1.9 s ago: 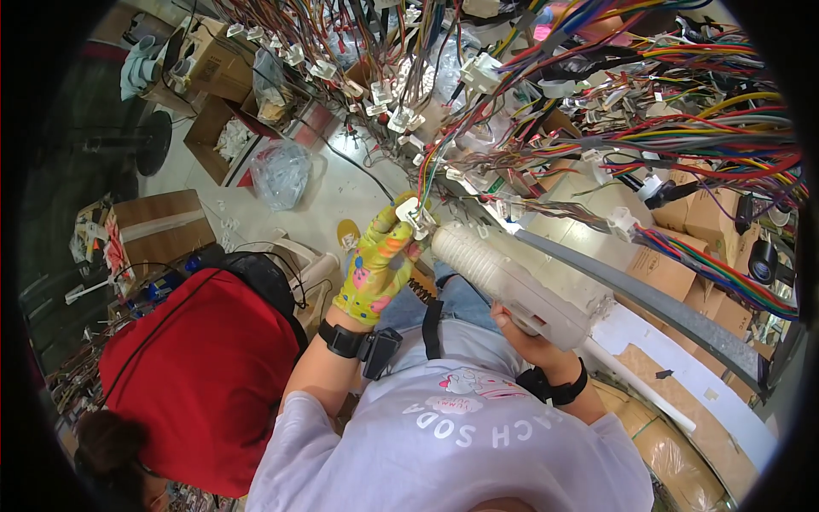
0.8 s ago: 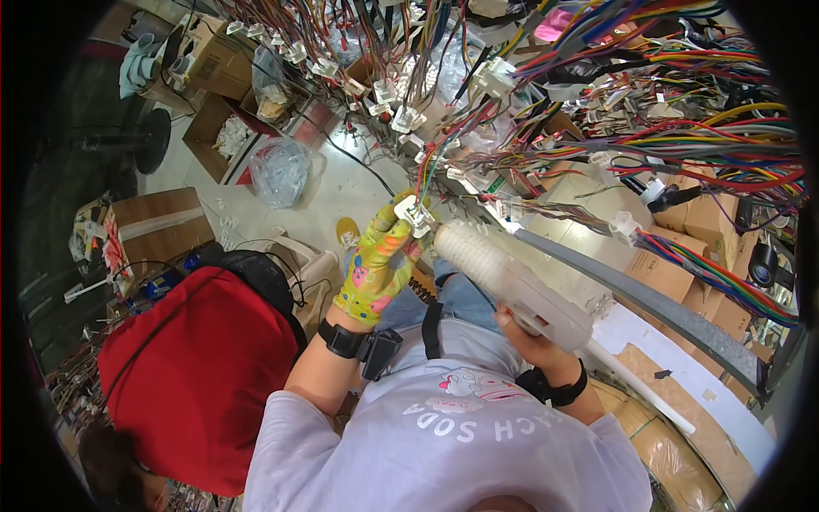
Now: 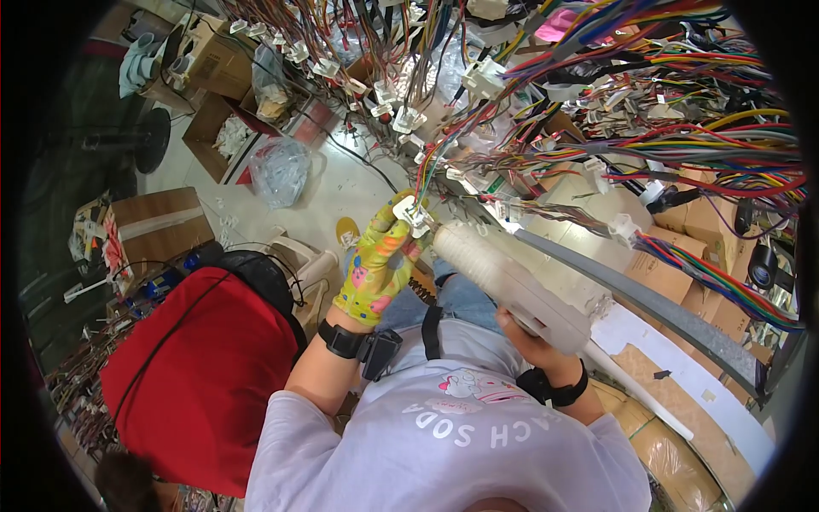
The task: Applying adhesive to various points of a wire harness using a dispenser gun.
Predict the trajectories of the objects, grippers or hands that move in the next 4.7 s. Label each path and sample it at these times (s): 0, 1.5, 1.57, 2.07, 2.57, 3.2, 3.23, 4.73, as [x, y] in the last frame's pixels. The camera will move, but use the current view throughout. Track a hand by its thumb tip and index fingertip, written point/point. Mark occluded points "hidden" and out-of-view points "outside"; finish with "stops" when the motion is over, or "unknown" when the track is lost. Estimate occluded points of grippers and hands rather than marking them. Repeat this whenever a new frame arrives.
white connector with red and green wires: [413, 215] [416, 219] [416, 219] [417, 219] [414, 219] [414, 217] [414, 217] [432, 221]
left hand: [398, 225]/[407, 193] [406, 234]/[407, 198] [407, 234]/[408, 198] [407, 236]/[408, 199] [406, 231]/[407, 197] [400, 230]/[406, 197] [399, 229]/[407, 197] [411, 206]/[438, 203]

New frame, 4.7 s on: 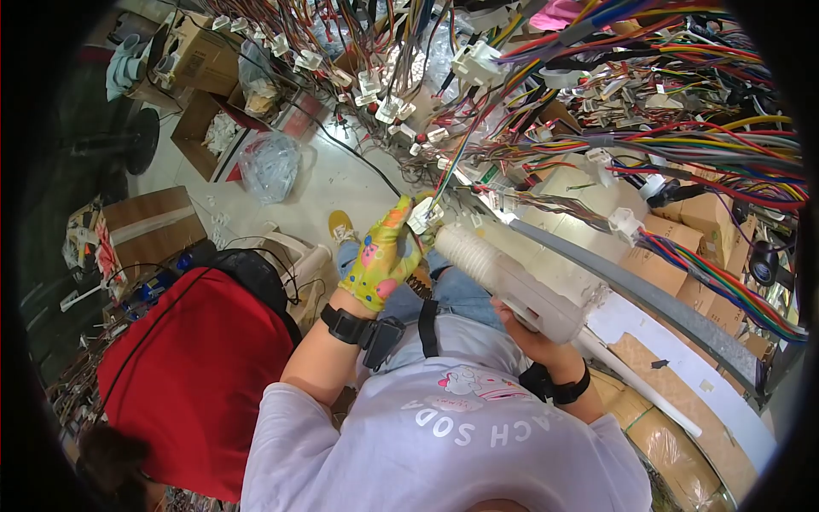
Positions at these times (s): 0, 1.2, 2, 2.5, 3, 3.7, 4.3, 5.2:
white hot glue gun: [513, 284] [516, 278] [514, 281] [527, 291] [546, 302] [559, 307] [555, 315] [528, 310]
white connector with red and green wires: [424, 215] [419, 218] [418, 217] [426, 166] hidden hidden hidden hidden
white connector with yellow, red and blue wires: hidden hidden hidden hidden hidden [454, 197] [421, 211] [401, 229]
left hand: [402, 200]/[429, 196] [400, 204]/[424, 201] [394, 202]/[421, 201] [408, 157]/[428, 152] [434, 170]/[448, 174] [441, 200]/[454, 183] [420, 210]/[425, 189] [389, 232]/[404, 211]
right hand: [502, 314]/[502, 297] [510, 308]/[505, 295] [509, 311]/[505, 298] [514, 329]/[514, 304] [519, 339]/[528, 310] [534, 339]/[550, 300] [534, 346]/[544, 315] [508, 349]/[517, 317]

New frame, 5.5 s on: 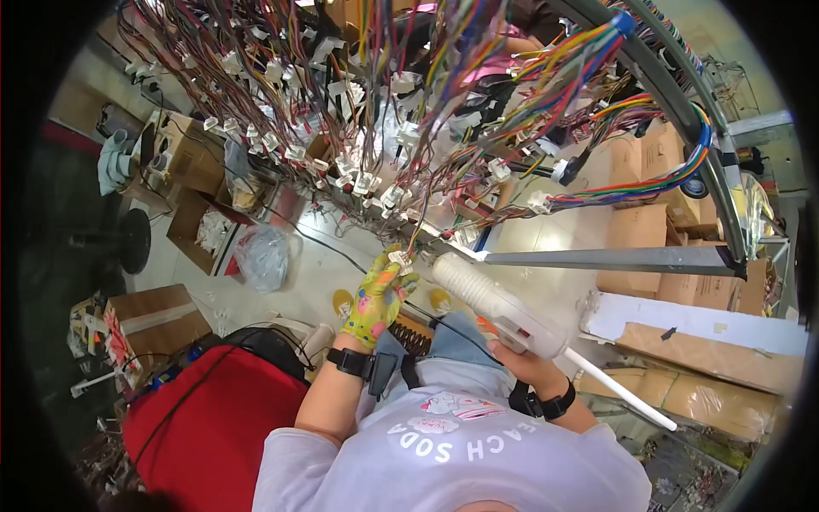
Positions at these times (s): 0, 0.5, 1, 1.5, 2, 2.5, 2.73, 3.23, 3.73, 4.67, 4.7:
white connector with yellow, red and blue wires: [402, 260] [426, 283] [429, 278] stops
left hand: [393, 267]/[398, 247] [421, 288]/[420, 267] [424, 283]/[422, 263] [427, 285]/[427, 265] [431, 284]/[430, 262] [430, 287]/[427, 263] stops
right hand: [490, 344]/[489, 316] [519, 343]/[513, 307] [514, 345]/[506, 316] [509, 345]/[501, 323] [508, 343]/[499, 329] [508, 342]/[499, 332] [508, 342]/[501, 333] [509, 343]/[504, 337] [508, 345]/[507, 344] [508, 343]/[506, 337] [507, 343]/[506, 337]

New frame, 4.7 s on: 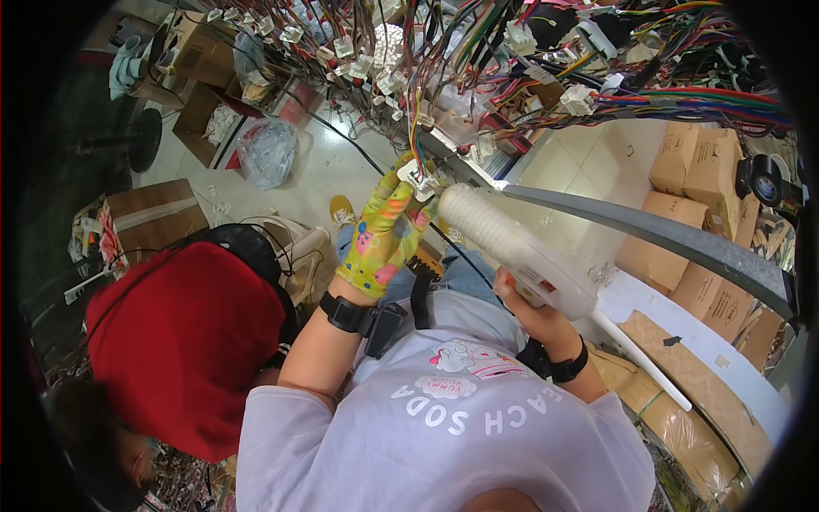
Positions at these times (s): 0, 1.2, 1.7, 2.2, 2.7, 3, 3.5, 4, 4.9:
left hand: [405, 185]/[411, 157] [411, 193]/[414, 161] [405, 192]/[411, 160] [405, 186]/[409, 157] [399, 186]/[407, 160] [394, 181]/[411, 167] [399, 174]/[422, 165] [394, 170]/[419, 164] [389, 170]/[421, 167]

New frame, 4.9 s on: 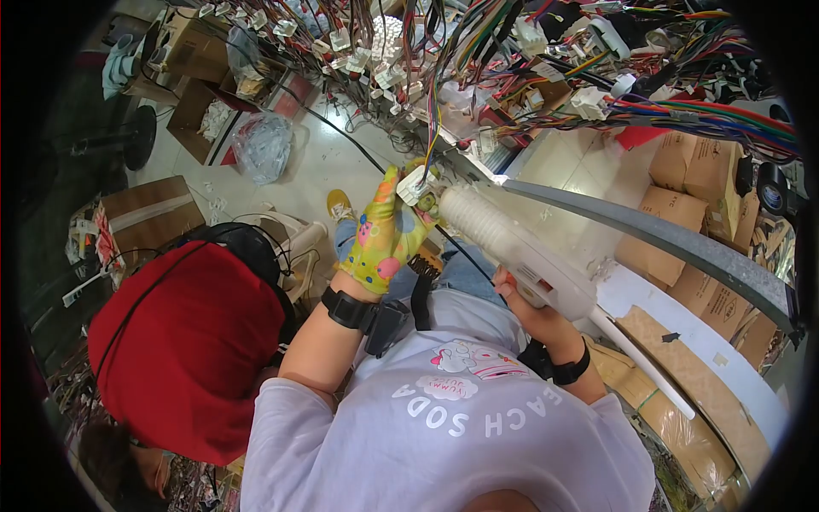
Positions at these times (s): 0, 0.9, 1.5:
right hand: [503, 287]/[502, 279] [502, 288]/[501, 262] [503, 292]/[500, 282]

